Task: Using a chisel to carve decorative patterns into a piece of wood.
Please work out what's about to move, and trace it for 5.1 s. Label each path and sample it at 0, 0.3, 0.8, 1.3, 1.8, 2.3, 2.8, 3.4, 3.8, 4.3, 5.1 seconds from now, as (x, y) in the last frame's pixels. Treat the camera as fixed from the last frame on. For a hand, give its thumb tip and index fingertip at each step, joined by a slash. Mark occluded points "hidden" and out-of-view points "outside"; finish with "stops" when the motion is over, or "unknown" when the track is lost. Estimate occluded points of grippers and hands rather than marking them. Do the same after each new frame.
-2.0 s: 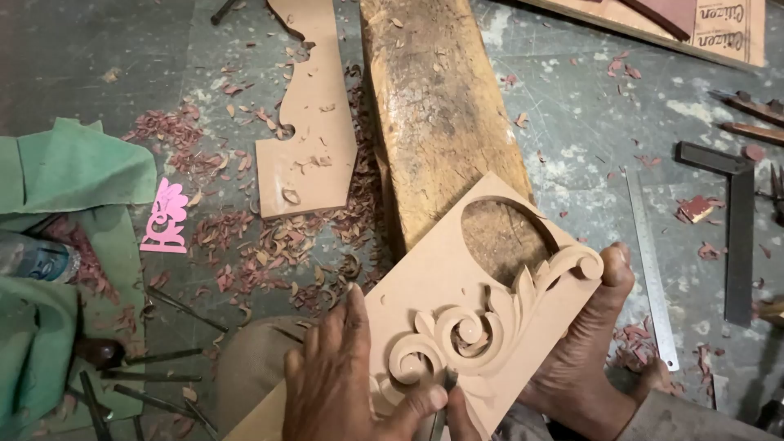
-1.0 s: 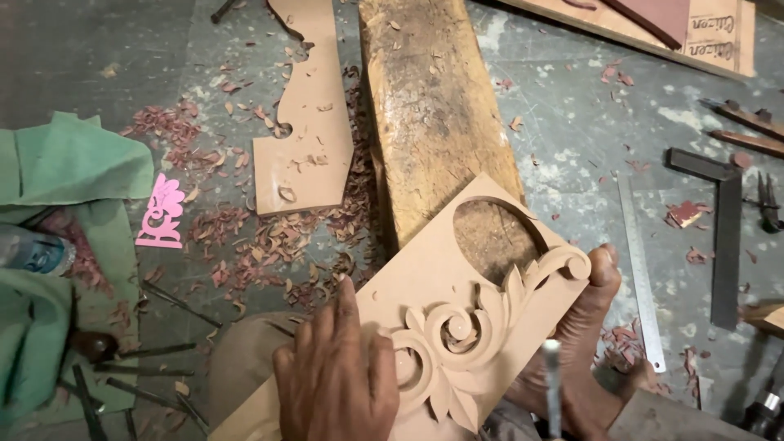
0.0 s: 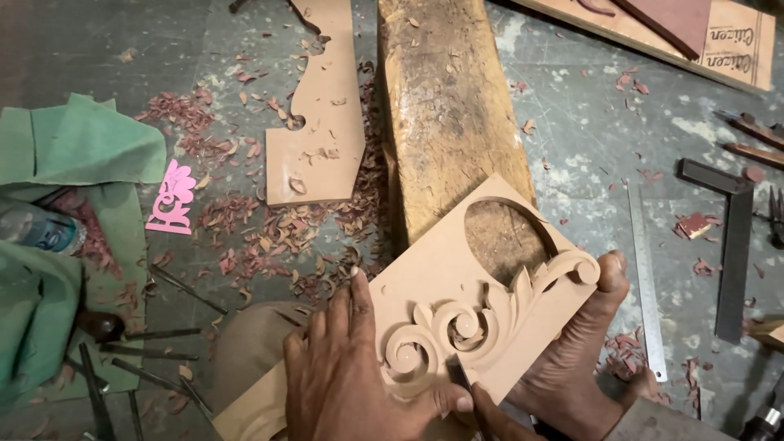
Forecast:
carving chisel with dark handle: (470, 398) (472, 399) (486, 399) (469, 405) (461, 401) (461, 410) (500, 403) (649, 419) (760, 431) outside outside
left hand: (465, 395)/(345, 272) (466, 394)/(345, 271) (466, 397)/(352, 272) (454, 389)/(351, 276) (453, 377)/(350, 273) (452, 398)/(352, 272) (454, 385)/(352, 270) (403, 360)/(403, 330) (401, 362)/(376, 337) unknown
right hand: (625, 263)/(504, 229) (625, 260)/(506, 228) (637, 263)/(511, 227) (631, 261)/(512, 225) (629, 257)/(507, 225) (629, 260)/(512, 229) (633, 263)/(516, 220) (641, 252)/(515, 212) (636, 253)/(506, 212) outside outside

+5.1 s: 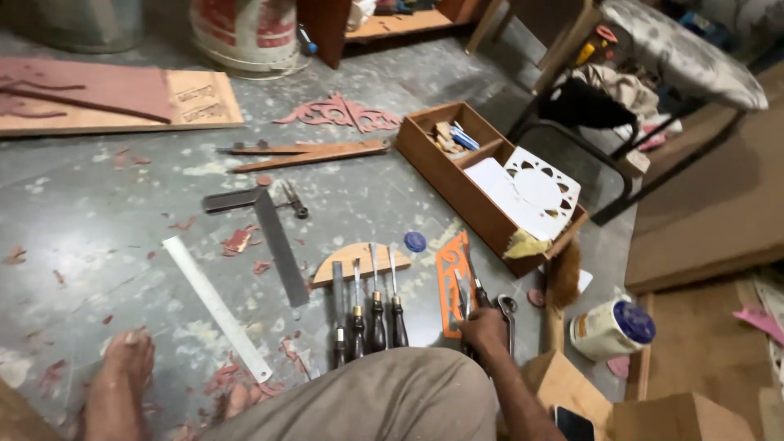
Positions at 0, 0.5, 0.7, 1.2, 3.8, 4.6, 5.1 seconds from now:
carved wooden panel with scroll pattern: hidden hidden (86, 365) (59, 349) outside outside outside
carving chisel with dark handle: (466, 306) (478, 308) (505, 341) (505, 341) hidden hidden hidden
left hand: (141, 371)/(142, 358) (51, 411)/(82, 372) (48, 367)/(94, 333) (143, 304)/(151, 306) outside outside outside
right hand: (459, 323)/(467, 322) (452, 322)/(469, 318) (532, 325)/(535, 320) (596, 410)/(596, 393) (331, 363)/(336, 361) outside/(140, 437) outside/(133, 439)

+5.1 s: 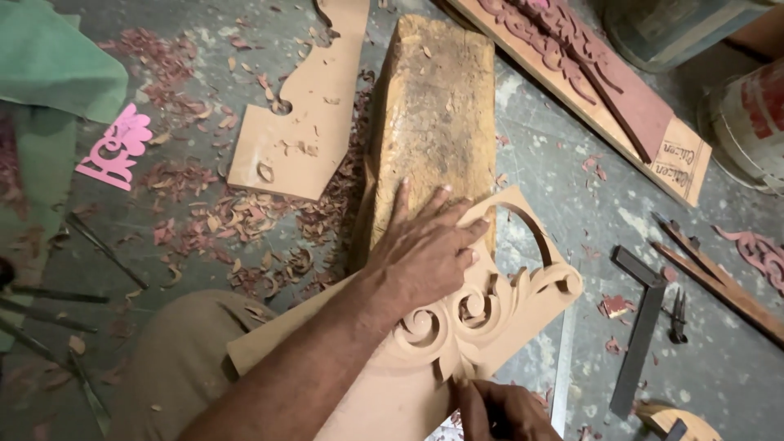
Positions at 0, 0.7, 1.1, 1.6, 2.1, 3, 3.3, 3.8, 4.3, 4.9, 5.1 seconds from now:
carved wooden panel with scroll pattern: (416, 337) (420, 340) (421, 337) (423, 334) (426, 338) (417, 334) (420, 334) (414, 332) (413, 330) (405, 326) (408, 326)
small piece of sandpaper: (464, 374) (469, 373) (472, 365) (476, 361) (476, 370) (470, 368) (472, 366) (468, 352) (468, 349) (459, 342) (469, 359)
right hand: (468, 376)/(481, 383) (477, 376)/(482, 377) (480, 375)/(484, 379) (473, 359)/(479, 366) (473, 370)/(482, 371) (471, 374)/(478, 377) (461, 366)/(469, 371) (466, 363)/(474, 362) stops

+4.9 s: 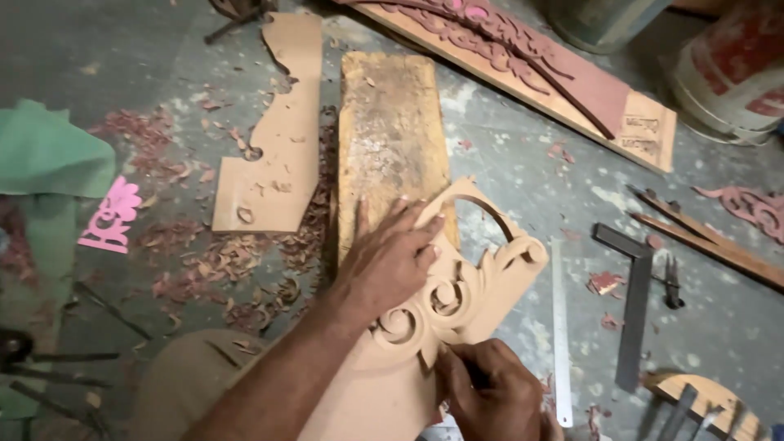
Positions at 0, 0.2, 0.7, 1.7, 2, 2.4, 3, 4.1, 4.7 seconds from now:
carved wooden panel with scroll pattern: (393, 337) (396, 337) (395, 338) (414, 343) (413, 341) (415, 337) (418, 341) (407, 334) (408, 336)
small piece of sandpaper: (446, 343) (458, 358) (455, 367) (461, 356) (463, 332) (461, 341) (462, 336) (454, 321) (452, 334)
right hand: (449, 358)/(461, 353) (451, 360)/(460, 357) (455, 369)/(463, 369) (472, 360)/(478, 368) (458, 339)/(469, 345) (460, 347)/(468, 350) (455, 339)/(466, 339) (452, 336)/(463, 336) (450, 343)/(463, 345)

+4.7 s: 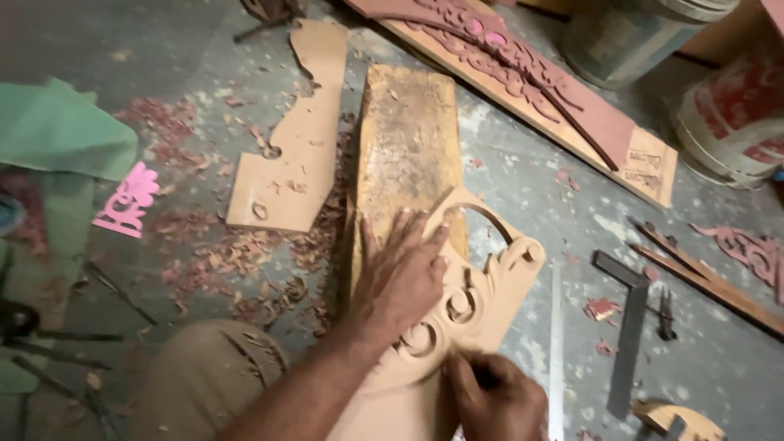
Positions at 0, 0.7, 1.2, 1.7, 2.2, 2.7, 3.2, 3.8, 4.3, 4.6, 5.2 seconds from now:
carved wooden panel with scroll pattern: (414, 348) (412, 345) (432, 342) (451, 356) (426, 360) (423, 354) stops
small piece of sandpaper: (456, 349) hidden hidden hidden (465, 337) (463, 314) (464, 331) (463, 309) (466, 315) (459, 308) (462, 309)
left hand: (441, 260)/(442, 226) (446, 259)/(445, 224) (501, 274)/(490, 241) (393, 311)/(330, 251) (417, 302)/(388, 259) stops
right hand: (454, 358)/(466, 361) (452, 375)/(461, 374) unknown

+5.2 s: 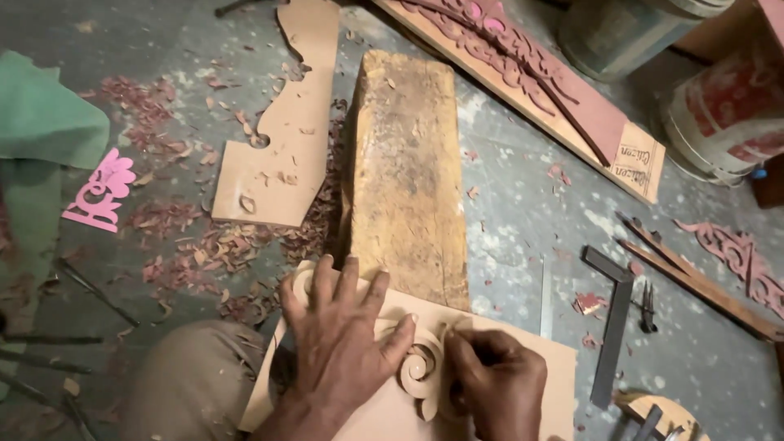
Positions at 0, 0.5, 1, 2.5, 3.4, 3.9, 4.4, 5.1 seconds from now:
carved wooden panel with scroll pattern: (414, 376) (412, 378) (418, 382) (411, 378) (415, 381) (413, 384) (414, 381) (424, 338)
small piece of sandpaper: (457, 327) (446, 333) (468, 332) (462, 329) (465, 338) (466, 334) (467, 326) (494, 419)
left hand: (409, 320)/(381, 270) (408, 320)/(380, 269) (411, 323)/(383, 273) (405, 322)/(377, 270) (407, 324)/(380, 273) (408, 327)/(381, 274) (408, 321)/(381, 270) (381, 278)/(337, 219)
right hand: (455, 342)/(458, 349) (447, 340)/(451, 347) (471, 334)/(473, 340) (465, 332)/(470, 338) (464, 336)/(468, 342) (466, 337)/(468, 342) (472, 330)/(476, 338) (501, 411)/(507, 409)

